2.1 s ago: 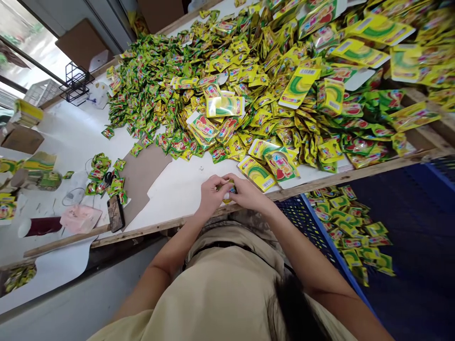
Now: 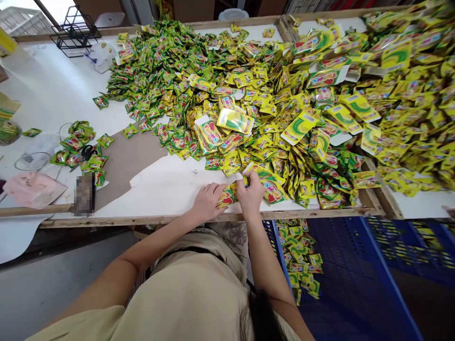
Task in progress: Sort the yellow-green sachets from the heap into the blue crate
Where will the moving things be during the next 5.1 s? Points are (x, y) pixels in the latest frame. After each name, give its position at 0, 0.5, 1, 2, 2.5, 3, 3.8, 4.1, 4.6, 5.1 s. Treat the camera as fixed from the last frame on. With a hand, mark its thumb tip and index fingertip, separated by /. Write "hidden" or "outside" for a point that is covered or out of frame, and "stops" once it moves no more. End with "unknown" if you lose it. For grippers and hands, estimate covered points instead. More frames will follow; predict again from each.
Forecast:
small stack of yellow-green sachets: (245, 176) (233, 184) (224, 184) (220, 189) hidden hidden hidden hidden hidden hidden
yellow-green printed pouch with white flap: (227, 195) (224, 195) (217, 198) (219, 198) (216, 196) (215, 199) (211, 202) (212, 202) (213, 202) hidden
left hand: (227, 208)/(226, 186) (227, 206)/(224, 186) (225, 193)/(221, 189) (226, 196)/(224, 189) (224, 202)/(219, 189) (218, 183)/(221, 184) (212, 191)/(210, 187) (214, 190)/(212, 188) (212, 195)/(213, 194) (214, 176)/(218, 167)
right hand: (238, 174)/(240, 177) (230, 181)/(231, 180) (233, 184)/(228, 181) (231, 188)/(218, 188) (226, 187)/(226, 187) (224, 190)/(222, 184) (214, 192)/(215, 188) (216, 189)/(219, 188) (216, 194)/(217, 192) (288, 216)/(284, 211)

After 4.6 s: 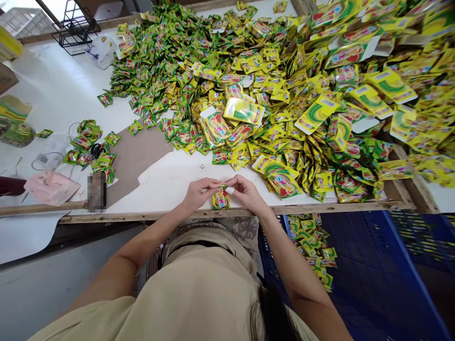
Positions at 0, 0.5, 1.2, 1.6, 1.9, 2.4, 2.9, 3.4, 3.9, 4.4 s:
small green sachet: (221, 157) (221, 154) (211, 170) (215, 171) (222, 171) (226, 182) (230, 183) (253, 175) (246, 174) (243, 178)
small yellow sachet: (238, 158) (238, 158) (231, 157) (227, 165) (223, 173) (227, 184) (231, 185) (254, 177) (247, 176) (243, 179)
yellow-green printed pouch with white flap: (215, 123) (215, 123) (215, 123) (215, 123) (215, 123) (215, 123) (215, 120) (220, 170) (225, 182) (228, 185)
left hand: (220, 190)/(221, 189) (222, 171)/(226, 160) (213, 166)/(212, 167) (217, 167)/(216, 167) (219, 170)/(219, 174) (227, 185)/(224, 182) (229, 130)/(209, 116) (219, 181)/(218, 160) (225, 194)/(223, 177) (226, 197)/(226, 180)
right hand: (224, 189)/(225, 187) (302, 211)/(297, 205) (238, 163)/(233, 159) (232, 172)/(223, 168) (216, 186)/(208, 189) (226, 190)/(223, 172) (229, 186)/(226, 181) (250, 175)/(250, 169) (245, 174)/(247, 170) (241, 180)/(242, 177)

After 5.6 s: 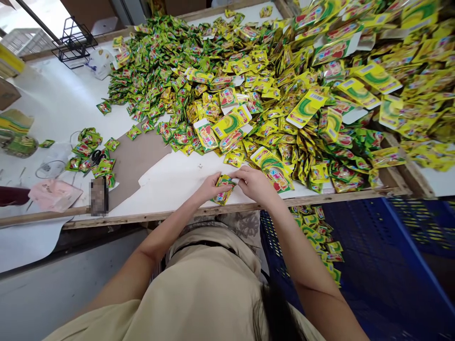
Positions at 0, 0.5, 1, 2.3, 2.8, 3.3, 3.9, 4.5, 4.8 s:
left hand: (234, 187)/(228, 183) (232, 195)/(227, 187) (230, 190)/(224, 186) (231, 198)/(230, 187) (232, 199)/(231, 188) (228, 198)/(224, 189) (221, 176)/(228, 179) (221, 178)/(230, 179) (224, 186)/(231, 180)
right hand: (239, 178)/(228, 177) (237, 182)/(227, 180) (236, 184)/(225, 181) (230, 191)/(227, 187) (233, 188)/(227, 186) (231, 187)/(223, 186) (231, 179)/(233, 178) (232, 184)/(231, 180) (227, 183)/(228, 180)

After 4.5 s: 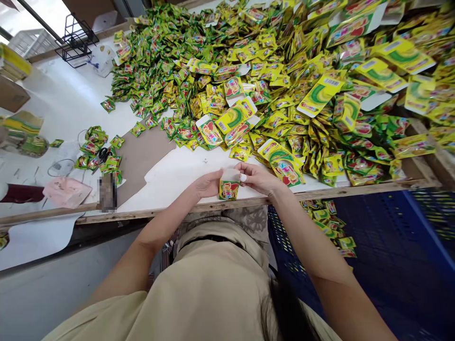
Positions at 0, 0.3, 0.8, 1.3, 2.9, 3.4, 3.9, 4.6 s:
small green sachet: hidden hidden hidden hidden (182, 151) (183, 137) (213, 184) (223, 185)
small yellow sachet: hidden hidden hidden (240, 153) (240, 153) (236, 151) (231, 176) (227, 176)
left hand: (226, 172)/(235, 173) (229, 181)/(236, 174) (227, 173)/(225, 171) (229, 181)/(226, 177) (187, 152)/(187, 146) (181, 134)/(184, 130) (215, 183)/(213, 171) (220, 179)/(214, 180)
right hand: (238, 178)/(237, 174) (232, 178)/(233, 174) (230, 176)/(234, 172) (229, 182)/(233, 177) (335, 199)/(334, 195) (243, 163)/(236, 151) (237, 175)/(236, 172) (231, 181)/(235, 177)

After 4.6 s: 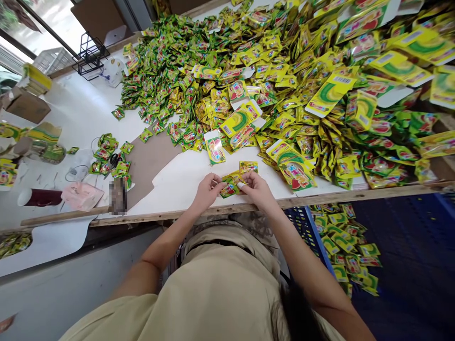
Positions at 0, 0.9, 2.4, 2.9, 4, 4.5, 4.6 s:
small green sachet: (229, 189) (231, 185) (234, 184) (256, 163) (246, 169) (240, 172) (240, 172)
small yellow sachet: (233, 180) (234, 181) (236, 182) (264, 160) (248, 167) (242, 169) (242, 170)
yellow-green printed pouch with white flap: (214, 147) (214, 147) (214, 143) (232, 180) (236, 181) (235, 186) (235, 186)
left hand: (226, 183)/(220, 184) (228, 179)/(221, 181) (227, 152)/(206, 138) (232, 191)/(228, 174) (245, 194)/(231, 177) (243, 188)/(241, 180) (244, 188)/(241, 181)
right hand: (237, 184)/(241, 180) (231, 182)/(233, 180) (233, 184)/(237, 181) (259, 162)/(265, 155) (248, 170)/(247, 163) (253, 171)/(245, 164) (251, 172)/(242, 171)

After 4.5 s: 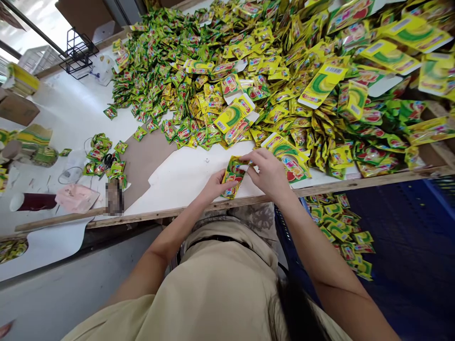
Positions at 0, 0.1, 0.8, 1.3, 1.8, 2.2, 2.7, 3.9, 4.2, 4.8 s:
yellow-green printed pouch with white flap: (231, 182) (231, 182) (229, 183) (231, 183) (231, 185) (234, 184) (231, 184) (225, 186) (223, 186) (224, 191)
left hand: (239, 183)/(237, 176) (239, 183)/(237, 176) (239, 185)/(237, 175) (239, 185)/(237, 175) (241, 188)/(238, 178) (244, 187)/(241, 177) (241, 184)/(235, 175) (221, 179)/(228, 178) (219, 177)/(215, 177) (223, 186)/(218, 180)
right hand: (248, 166)/(239, 159) (246, 167)/(237, 166) (237, 180)/(233, 184) (243, 166)/(234, 167) (234, 179)/(237, 187) (239, 177)/(240, 185) (239, 167)/(239, 171) (224, 178)/(224, 172) (222, 175)/(227, 173) (226, 185)/(226, 180)

